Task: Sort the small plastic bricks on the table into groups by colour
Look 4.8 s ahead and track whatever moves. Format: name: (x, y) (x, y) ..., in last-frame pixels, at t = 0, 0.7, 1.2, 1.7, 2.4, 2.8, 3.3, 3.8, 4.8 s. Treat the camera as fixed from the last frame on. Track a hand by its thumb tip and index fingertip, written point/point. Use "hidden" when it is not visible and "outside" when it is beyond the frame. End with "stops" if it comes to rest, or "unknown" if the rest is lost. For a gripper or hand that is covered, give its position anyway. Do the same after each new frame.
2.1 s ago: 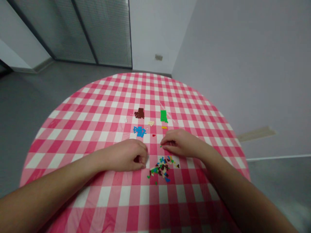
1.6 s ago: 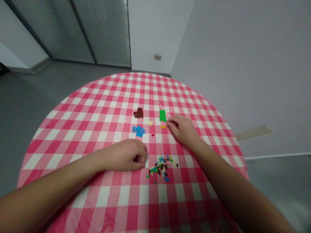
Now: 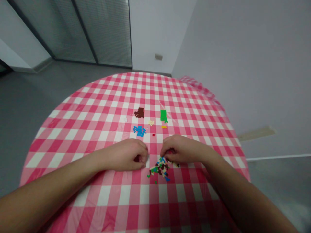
small blue brick: (162, 159) (152, 139) (151, 138) (151, 140) (134, 134) (133, 133) (135, 133) hidden hidden
small blue brick: (168, 159) (168, 159) (168, 159) (168, 159) (168, 159) (168, 159) (167, 158) (163, 149) (151, 144)
left hand: (142, 163)/(139, 168) (151, 139)/(152, 140) (151, 139)/(152, 141) (151, 142)/(150, 141) (131, 132)/(132, 136) (130, 134)/(131, 137) (134, 133)/(132, 136) (139, 136)/(135, 140) (149, 142)/(151, 145)
right hand: (170, 154)/(161, 161) (155, 138)/(153, 140) (154, 138)/(152, 139) (152, 143)/(150, 144) (160, 133)/(158, 133) (172, 153)/(167, 156) (169, 155)/(166, 158) (168, 149)/(165, 153) (153, 144)/(153, 146)

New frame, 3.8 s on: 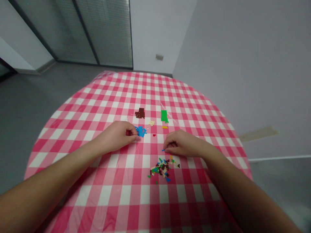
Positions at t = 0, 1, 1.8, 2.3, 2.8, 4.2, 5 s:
small blue brick: (164, 150) (152, 144) (133, 131) (134, 130) (134, 129) hidden hidden
small blue brick: (165, 161) hidden hidden hidden hidden (162, 154) (151, 145)
left hand: (140, 136)/(135, 140) (149, 142)/(151, 145) (131, 131)/(132, 134) (132, 130)/(133, 134) (132, 128)/(133, 132) (141, 144)/(142, 149) (149, 143)/(151, 148)
right hand: (169, 149)/(166, 153) (154, 144)/(154, 146) (159, 146)/(159, 149) (169, 160)/(165, 163) (169, 152)/(168, 156) (166, 152)/(161, 156) (153, 146)/(159, 146)

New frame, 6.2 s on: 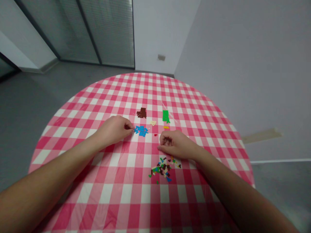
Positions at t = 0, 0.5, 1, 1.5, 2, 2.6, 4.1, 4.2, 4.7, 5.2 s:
small blue brick: (168, 179) (168, 179) (168, 179) (168, 179) (168, 179) (168, 178) (133, 124) (132, 124) (133, 128) (134, 128)
left hand: (132, 129)/(133, 131) (132, 130)/(133, 132) (133, 129)/(135, 131) (149, 162)/(145, 162) (153, 172)/(145, 169) (154, 165)/(156, 170) (132, 125)/(131, 128) (130, 124)/(129, 127) (131, 128)/(133, 131) (132, 128)/(135, 130)
right hand: (159, 147)/(163, 147) (162, 156)/(161, 158) (161, 160)/(158, 163) (176, 174)/(170, 159) (164, 162)/(161, 158) (171, 177)/(167, 186) (158, 141)/(162, 140) (158, 141)/(162, 141) (159, 141)/(161, 142) (161, 148)/(161, 149)

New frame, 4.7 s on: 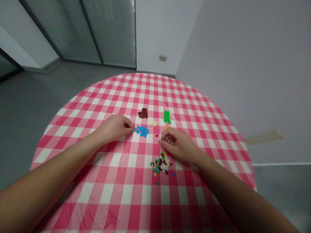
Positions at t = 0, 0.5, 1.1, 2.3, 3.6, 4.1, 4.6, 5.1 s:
small blue brick: (157, 161) (157, 161) (159, 158) (157, 143) (142, 132) (134, 132) (135, 132) (137, 132)
left hand: (132, 128)/(134, 131) (133, 128)/(136, 130) (147, 154)/(150, 160) (153, 147)/(157, 149) (141, 132)/(143, 134) (134, 129)/(135, 131) (133, 131)/(136, 132) (136, 130)/(139, 132)
right hand: (160, 142)/(162, 143) (162, 149)/(162, 150) (162, 155)/(160, 159) (158, 143)/(158, 146) (159, 141)/(159, 145) (160, 142)/(160, 146) (161, 142)/(159, 145) (157, 166)/(155, 169)

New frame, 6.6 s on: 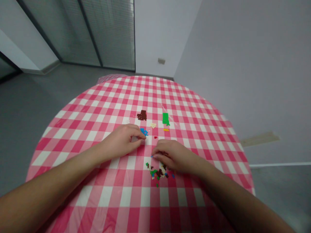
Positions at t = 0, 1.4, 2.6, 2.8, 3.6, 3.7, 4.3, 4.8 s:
small blue brick: (152, 156) (134, 133) hidden hidden hidden hidden hidden hidden
small blue brick: (173, 176) (173, 176) (172, 175) (165, 167) (153, 144) stops
left hand: (143, 139)/(147, 142) (132, 130)/(134, 133) (144, 145)/(146, 148) (144, 144)/(148, 149) (152, 145)/(154, 148) (152, 145)/(154, 148) (153, 145)/(154, 148) (152, 145)/(154, 145)
right hand: (155, 156)/(152, 160) (160, 138)/(159, 141) (176, 171)/(173, 180) (169, 166)/(167, 173) (155, 146)/(153, 145) (155, 146)/(154, 143) (156, 146)/(155, 141) (155, 146)/(155, 140)

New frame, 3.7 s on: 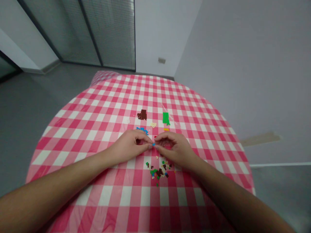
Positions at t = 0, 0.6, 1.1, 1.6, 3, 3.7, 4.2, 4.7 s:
small blue brick: (154, 145) (154, 144) (153, 143) (134, 138) (137, 139) stops
left hand: (152, 144)/(154, 147) (153, 144)/(154, 147) (152, 144)/(154, 145) (132, 137)/(133, 138) (136, 138)/(136, 140) stops
right hand: (155, 146)/(154, 142) (156, 146)/(155, 141) (155, 145)/(155, 140) (158, 139)/(158, 137) stops

